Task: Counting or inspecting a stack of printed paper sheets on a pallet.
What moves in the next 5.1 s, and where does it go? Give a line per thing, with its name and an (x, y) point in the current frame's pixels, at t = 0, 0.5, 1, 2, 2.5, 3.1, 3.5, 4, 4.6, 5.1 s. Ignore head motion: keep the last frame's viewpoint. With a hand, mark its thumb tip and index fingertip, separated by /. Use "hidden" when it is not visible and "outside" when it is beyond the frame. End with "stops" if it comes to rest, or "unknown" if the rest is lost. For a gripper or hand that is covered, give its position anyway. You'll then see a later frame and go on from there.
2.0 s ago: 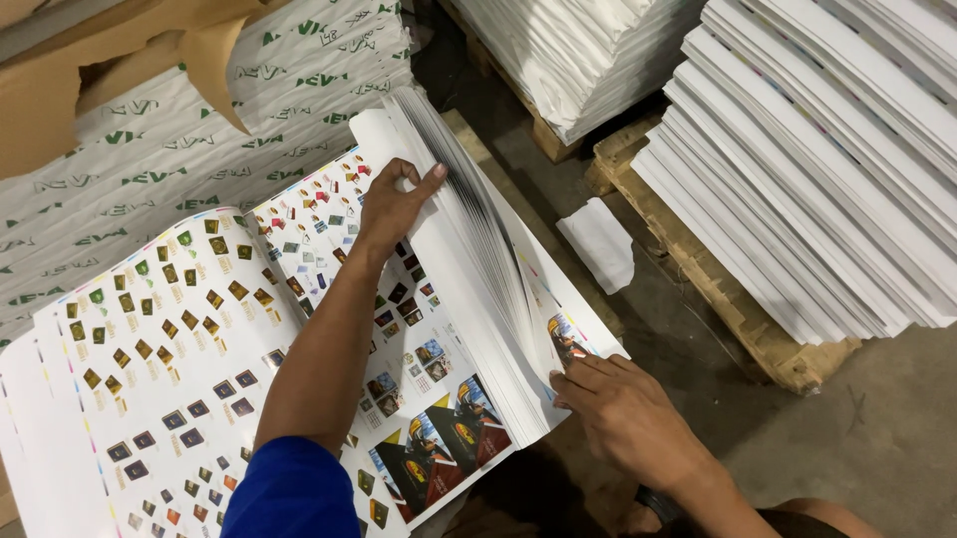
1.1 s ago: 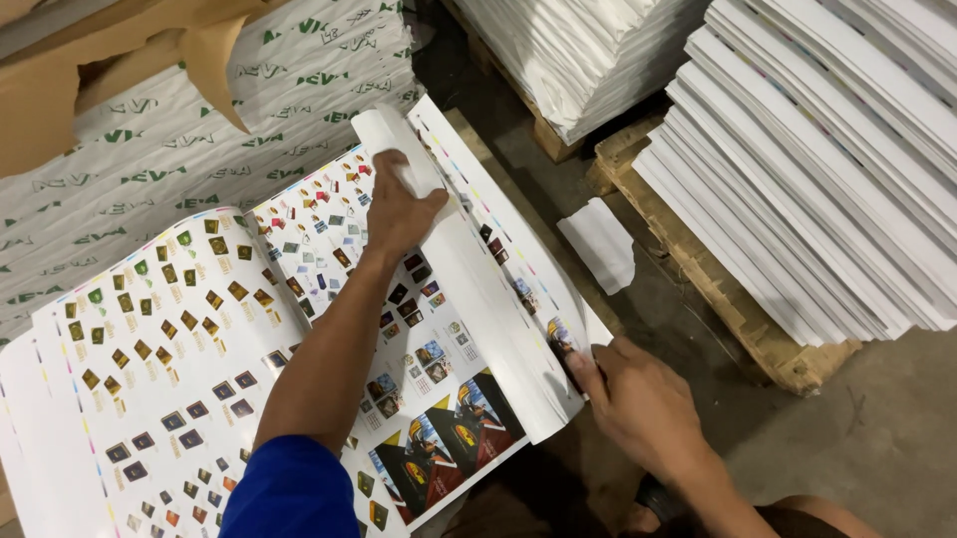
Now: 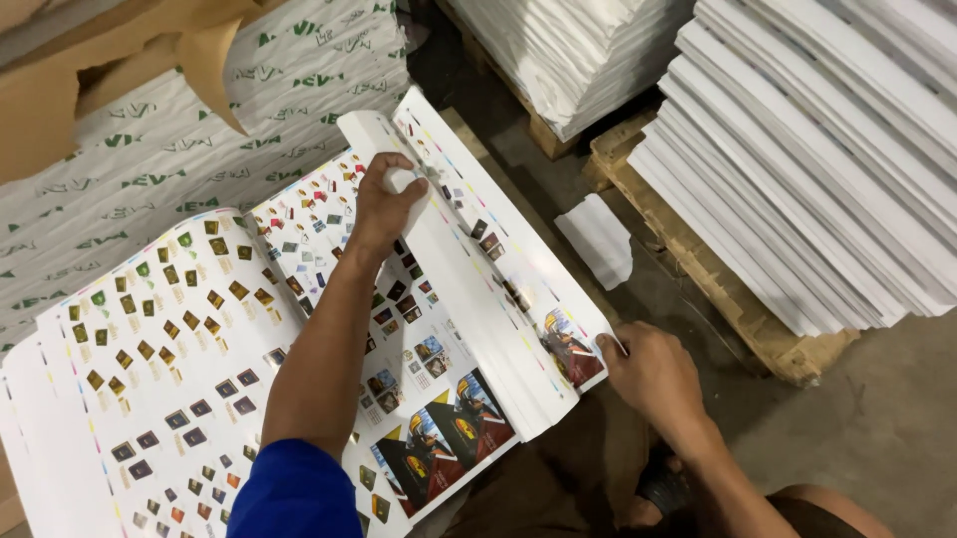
bunch of printed sheets: (441, 291) (422, 304) (446, 303) (442, 293) stops
left hand: (424, 186)/(410, 168) (405, 189)/(395, 168) (417, 180)/(427, 179) (440, 177)/(406, 188) (441, 181)/(415, 185) (433, 190)/(405, 174) (417, 182)/(432, 176) (429, 164)/(409, 192) (438, 174)/(407, 192) (431, 186)/(410, 190)
right hand: (602, 344)/(611, 356) (601, 342)/(604, 351) (562, 385)/(570, 386) (554, 402)/(553, 390) (548, 400)/(552, 387) (543, 398)/(562, 388) (570, 387)/(562, 382) (559, 413)/(545, 397) (563, 412)/(547, 395) (551, 416)/(540, 399)

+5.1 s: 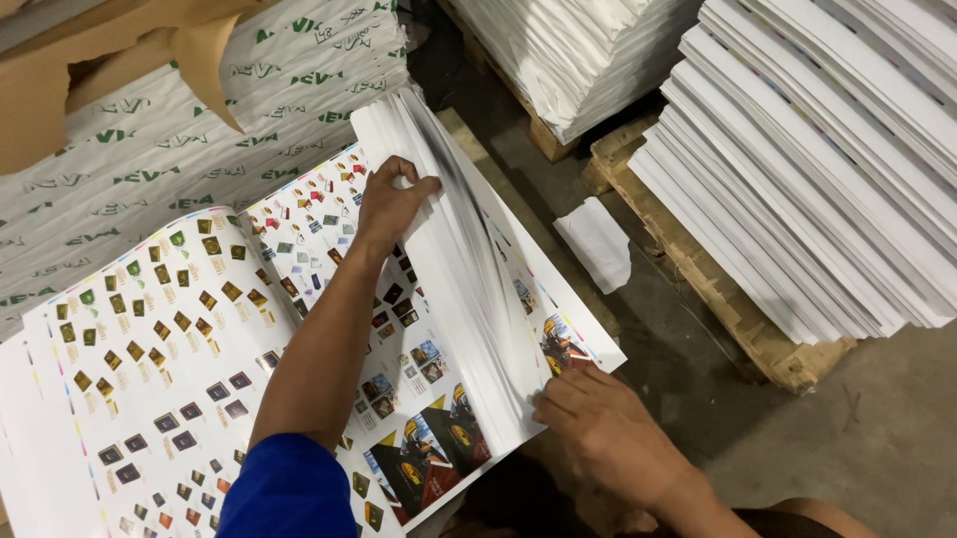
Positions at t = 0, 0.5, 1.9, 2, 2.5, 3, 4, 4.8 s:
bunch of printed sheets: (441, 291) (444, 293) (444, 292) (443, 292) (445, 295) (447, 306) (234, 391) (178, 363)
left hand: (434, 186)/(413, 189) (440, 194)/(405, 154) (447, 174)/(414, 194) (447, 174)/(415, 194) (449, 178)/(416, 191) (435, 212)/(396, 180) (64, 403)/(30, 402) (424, 256)/(419, 237)
right hand: (552, 424)/(541, 407) (582, 365)/(605, 377) (569, 418)/(552, 394) (568, 414)/(553, 393) (579, 415)/(558, 391) (571, 415)/(574, 416) (609, 369)/(632, 366) (603, 369)/(613, 352)

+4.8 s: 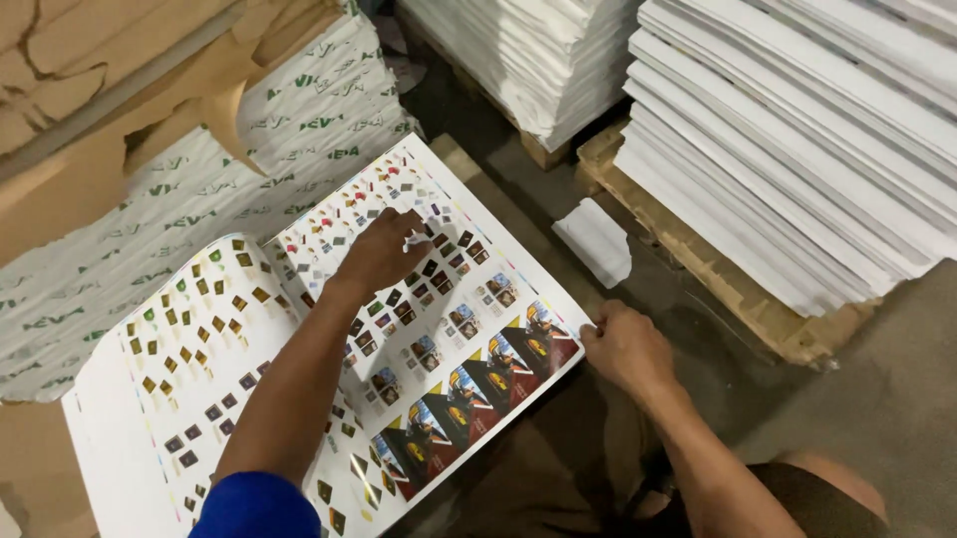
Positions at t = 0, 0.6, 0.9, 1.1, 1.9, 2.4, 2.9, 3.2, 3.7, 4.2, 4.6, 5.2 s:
bunch of printed sheets: (426, 314) (435, 297) (435, 290) (432, 289) (429, 284) (432, 283) (433, 284) (434, 279) (428, 282) stops
left hand: (423, 248)/(419, 233) (429, 235)/(431, 233) (425, 225)/(433, 233) (425, 219)/(440, 229) (411, 196)/(440, 223) (397, 192)/(441, 224) (415, 191)/(447, 219) (403, 191)/(438, 211) (419, 199)/(431, 234) (424, 205)/(431, 234) (429, 205)/(434, 234) (430, 223)/(424, 210)
right hand: (587, 333)/(600, 321) (555, 336)/(569, 338) (544, 344)/(551, 341) (559, 345)/(562, 344) (551, 361)/(554, 356) (538, 384)/(529, 373) (571, 329)/(586, 338) (524, 387)/(524, 372) (537, 374)/(537, 352) (541, 372)/(533, 349) (535, 371)/(533, 349) (529, 361)/(538, 346)

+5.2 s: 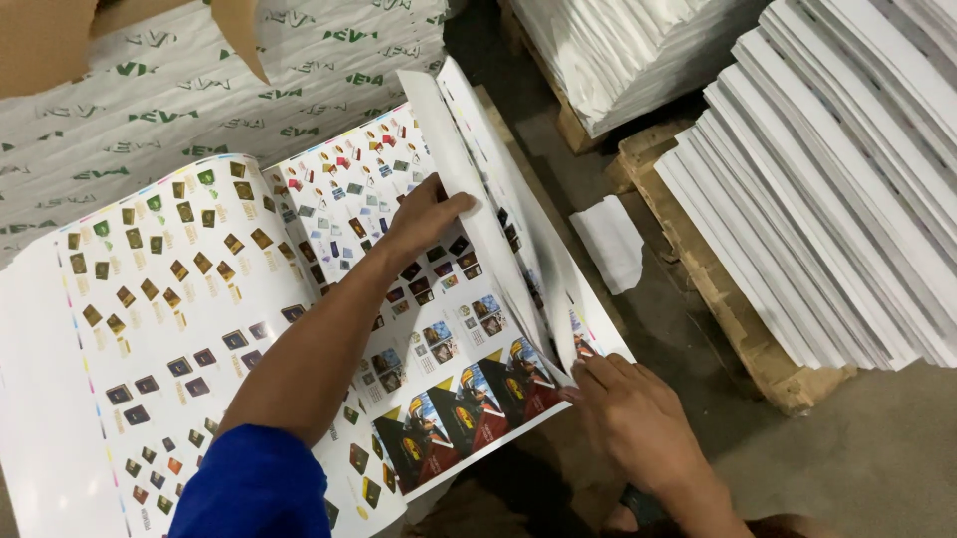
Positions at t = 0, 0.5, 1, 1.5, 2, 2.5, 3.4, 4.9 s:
left hand: (470, 204)/(458, 183) (454, 179)/(474, 184) (475, 178)/(457, 191) (474, 179)/(455, 190) (459, 181)/(451, 188) (447, 196)/(460, 161) (465, 168)/(453, 176) (444, 152)/(455, 171)
right hand: (566, 397)/(577, 380) (571, 402)/(565, 386) (561, 412)/(561, 395) (565, 410)/(563, 394) (540, 421)/(547, 413) (586, 395)/(587, 386) (571, 427)/(559, 411) (565, 417)/(559, 415)

